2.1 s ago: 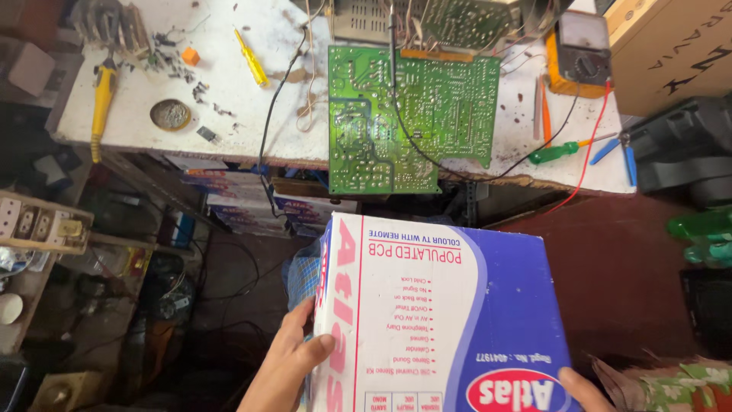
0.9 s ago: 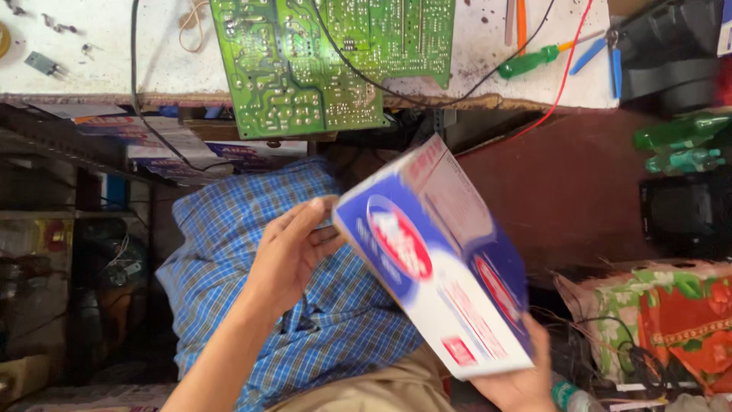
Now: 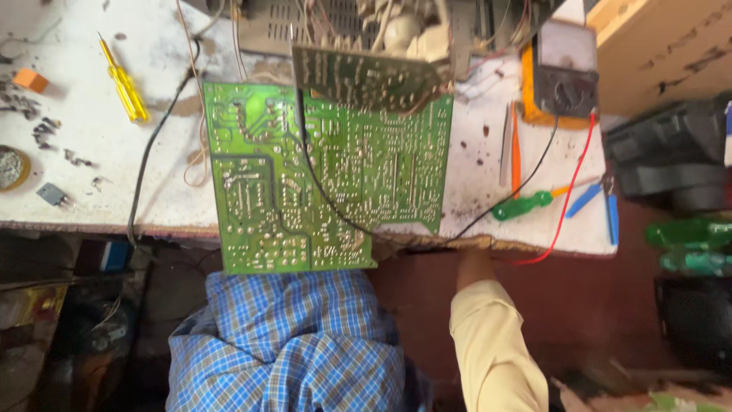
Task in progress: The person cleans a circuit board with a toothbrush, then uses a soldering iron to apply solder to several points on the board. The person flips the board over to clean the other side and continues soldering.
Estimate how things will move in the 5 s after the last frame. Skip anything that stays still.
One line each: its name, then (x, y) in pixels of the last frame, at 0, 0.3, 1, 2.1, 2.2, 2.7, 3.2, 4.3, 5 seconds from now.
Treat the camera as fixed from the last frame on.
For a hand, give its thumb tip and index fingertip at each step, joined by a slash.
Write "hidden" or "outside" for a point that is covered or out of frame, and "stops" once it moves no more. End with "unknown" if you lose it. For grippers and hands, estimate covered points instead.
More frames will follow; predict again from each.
large TV circuit board: (326, 172) (326, 172) (326, 172) (326, 172) (326, 172) (342, 160) (297, 175) (325, 193) (326, 190)
orange toothbrush: (516, 151) (516, 151) (516, 151) (516, 151) (516, 151) (516, 151) (516, 151) (519, 139) (409, 321)
black multimeter test lead: (412, 245) (412, 245) (412, 245) (590, 168) (597, 172) (598, 146) stops
left hand: (199, 366)/(199, 356) (196, 351)/(194, 340) (300, 27)/(283, 27) (206, 314)/(196, 298) (185, 292)/(176, 266) (260, 153)/(268, 132) (181, 195)/(195, 133) (360, 320)/(364, 298) (250, 313)/(269, 281)
right hand: (481, 166)/(465, 163) (419, 194)/(421, 191) (473, 329)/(474, 313) outside outside (443, 161)/(453, 135) (418, 213)/(426, 175) (514, 140)/(524, 152) (418, 329)/(414, 337)

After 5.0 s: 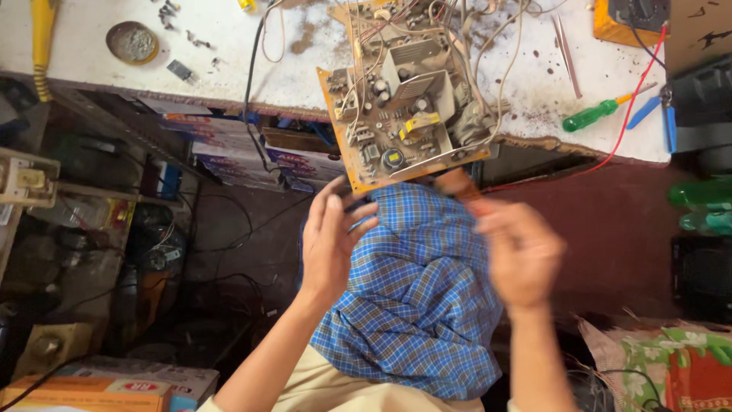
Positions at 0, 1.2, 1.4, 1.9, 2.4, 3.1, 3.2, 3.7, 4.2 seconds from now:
large TV circuit board: (406, 94) (396, 89) (399, 89) (405, 84) (401, 84) (407, 82) (406, 87) (401, 88) (399, 81)
orange toothbrush: (480, 206) (580, 162) (502, 186) (443, 174) (461, 199) (506, 214) (527, 228) (488, 212) (473, 183)
left hand: (334, 201)/(344, 181) (346, 182)/(366, 171) (354, 187)/(321, 161) (406, 170)/(418, 159) (409, 173)/(420, 160) (416, 170)/(422, 160) (416, 167)/(419, 155) (429, 180)/(423, 152) (419, 172)/(420, 163)
right hand: (488, 213)/(482, 221) (569, 162)/(569, 167) (508, 202)/(509, 202) (451, 190)/(453, 189) (462, 209)/(464, 214) (507, 223)/(508, 230) (528, 238)/(527, 246) (504, 225)/(503, 223) (479, 187)/(477, 201)

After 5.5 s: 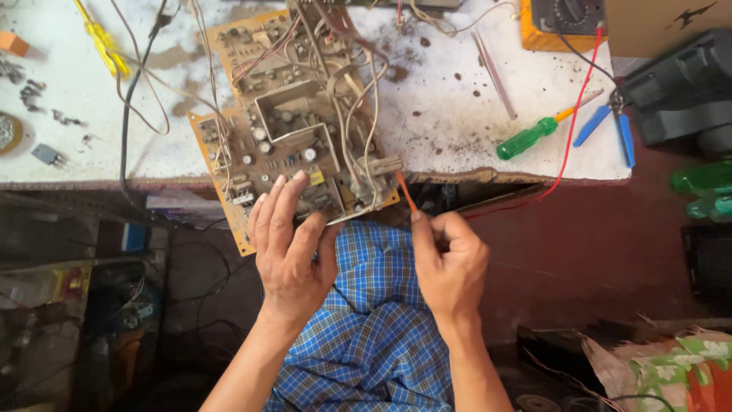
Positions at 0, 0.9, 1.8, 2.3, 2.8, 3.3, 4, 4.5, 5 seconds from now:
orange toothbrush: (411, 204) (401, 224) (429, 213) (328, 317) (316, 250) (266, 248) (240, 235) (291, 260) (328, 285)
left hand: (333, 221)/(322, 213) (319, 224)/(315, 216) (325, 218)/(316, 209) (310, 296)/(311, 272) (174, 272)/(177, 248) (260, 219)/(267, 235) (276, 228)/(284, 235) (266, 236)/(277, 247) (270, 253)/(278, 259)
right hand: (425, 217)/(430, 243) (413, 232)/(421, 247) (435, 231)/(436, 246) (345, 317)/(347, 336) (315, 270)/(331, 273) (271, 259)/(283, 262) (237, 241)/(252, 243) (300, 275)/(310, 281) (335, 293)/(338, 278)

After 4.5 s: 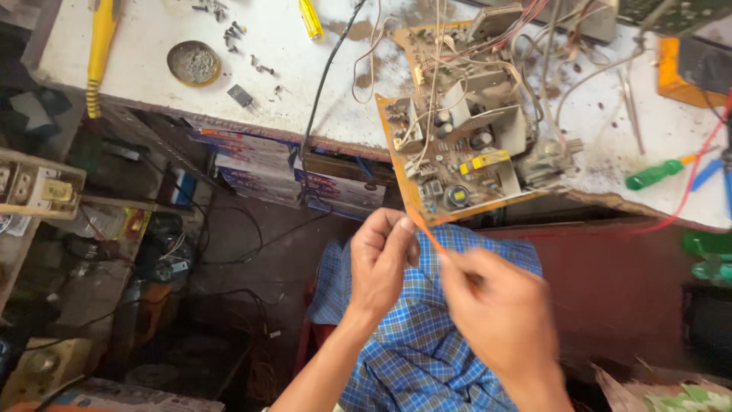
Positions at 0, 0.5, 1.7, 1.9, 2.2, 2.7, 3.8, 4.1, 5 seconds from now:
large TV circuit board: (463, 124) (464, 125) (472, 131) (475, 128) (479, 125) (472, 124) (480, 122) (476, 119) (472, 125)
orange toothbrush: (438, 246) (470, 276) (482, 255) (493, 274) (460, 253) (454, 249) (497, 297) (506, 279) (448, 236)
left hand: (407, 220)/(412, 231) (407, 236)/(410, 242) (423, 237)/(418, 247) (425, 243)/(423, 219) (422, 248)/(435, 212) (416, 236)/(407, 213) (421, 241)/(438, 213) (419, 238)/(437, 228) (416, 234)/(396, 221)
right hand: (447, 262)/(455, 269) (475, 285)/(483, 271) (487, 272)/(496, 268) (500, 284)/(508, 281) (462, 272)/(469, 264) (457, 268)/(461, 263) (505, 309)/(512, 304) (509, 292)/(515, 284) (464, 253)/(466, 246)

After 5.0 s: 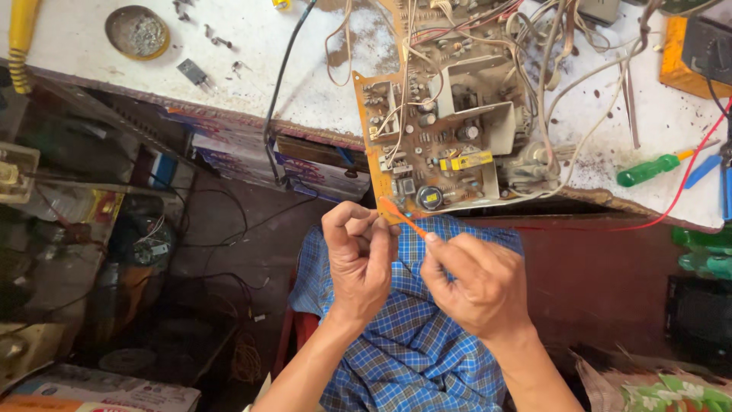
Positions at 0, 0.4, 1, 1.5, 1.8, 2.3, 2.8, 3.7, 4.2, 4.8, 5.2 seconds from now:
orange toothbrush: (419, 230) (517, 280) (472, 278) (437, 229) (441, 224) (532, 253) (528, 274) (519, 268) (534, 289) (544, 191) (483, 254)
left hand: (388, 226)/(365, 212) (386, 232)/(386, 214) (388, 232)/(404, 210) (391, 225)/(370, 208) (389, 224)/(370, 208) (394, 235)/(376, 216) (382, 229)/(364, 213) (377, 225)/(364, 207) (371, 227)/(359, 210) (368, 227)/(358, 210) (368, 229)/(357, 197)
right hand: (434, 248)/(436, 241) (517, 299)/(527, 289) (478, 289)/(487, 280) (444, 254)/(450, 252) (448, 244)/(454, 242) (545, 271)/(554, 265) (532, 299)/(544, 288) (523, 285)/(529, 265) (536, 299)/(548, 286) (550, 212)/(558, 191) (511, 281)/(499, 266)

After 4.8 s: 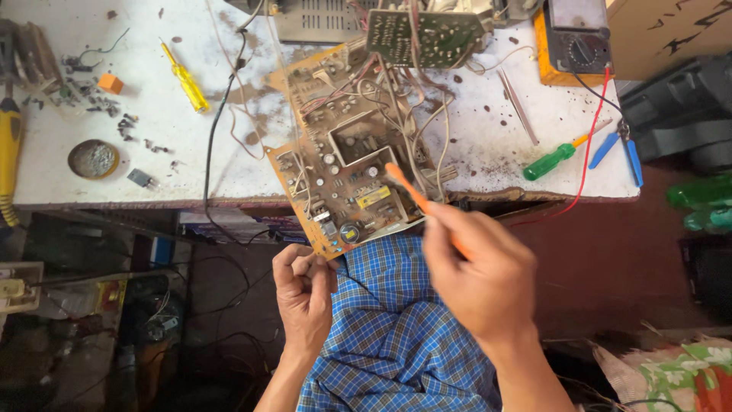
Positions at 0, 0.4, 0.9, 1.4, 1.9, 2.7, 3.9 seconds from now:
orange toothbrush: (426, 206) (412, 266) (324, 311) (320, 311) (414, 283) (387, 227) (384, 231)
left hand: (323, 264)/(309, 251) (314, 266)/(297, 241) (217, 310)/(229, 299) (283, 296)/(294, 286) (329, 245)/(333, 241) (335, 247)/(341, 243) (335, 247)/(342, 244)
right hand: (436, 221)/(434, 204) (439, 285)/(428, 274) (339, 322)/(333, 311) (331, 327)/(328, 305) (425, 306)/(428, 291) (405, 237)/(405, 230) (390, 238)/(396, 233)

